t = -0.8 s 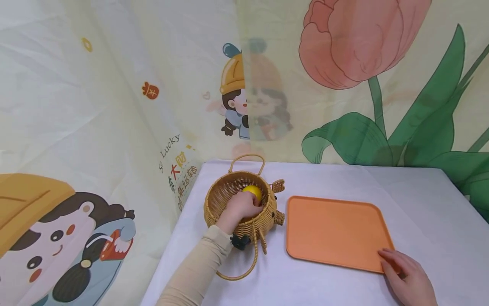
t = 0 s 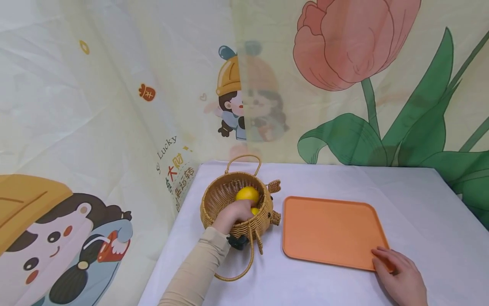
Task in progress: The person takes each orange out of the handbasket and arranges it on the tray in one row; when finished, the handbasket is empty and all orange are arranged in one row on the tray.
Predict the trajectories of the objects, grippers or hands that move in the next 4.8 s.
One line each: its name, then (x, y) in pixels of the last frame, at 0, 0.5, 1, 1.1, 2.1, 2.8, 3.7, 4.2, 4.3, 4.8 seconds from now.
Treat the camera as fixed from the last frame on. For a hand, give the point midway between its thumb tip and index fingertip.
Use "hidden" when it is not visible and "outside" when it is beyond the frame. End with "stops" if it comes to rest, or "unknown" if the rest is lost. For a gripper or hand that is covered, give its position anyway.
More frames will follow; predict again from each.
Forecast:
orange: (248, 197) (247, 198) (247, 190) (252, 187) (339, 212) (334, 203) stops
left hand: (257, 217) (258, 210) (252, 187) (257, 182) (340, 210) (337, 199) (335, 203) (334, 204) (333, 204) (333, 211)

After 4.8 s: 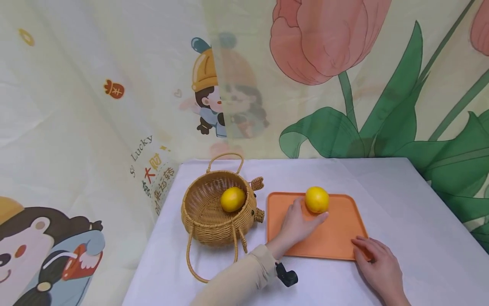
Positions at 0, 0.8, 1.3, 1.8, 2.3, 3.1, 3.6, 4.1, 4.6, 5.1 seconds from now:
left hand: (315, 205) (287, 178) (257, 162) (232, 166) (232, 189) (236, 193) (237, 198) (237, 198) (231, 192) (231, 192)

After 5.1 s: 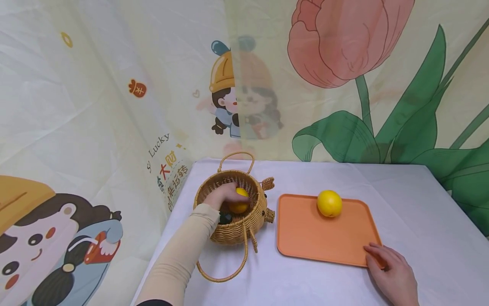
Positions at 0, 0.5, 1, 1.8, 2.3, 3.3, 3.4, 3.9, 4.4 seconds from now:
orange: (239, 201) (240, 195) (235, 188) (270, 180) (297, 189) (303, 200) (303, 200) (306, 199) (309, 200)
left hand: (242, 191) (246, 189) (242, 185) (274, 172) (302, 182) (307, 195) (306, 194) (309, 190) (310, 188)

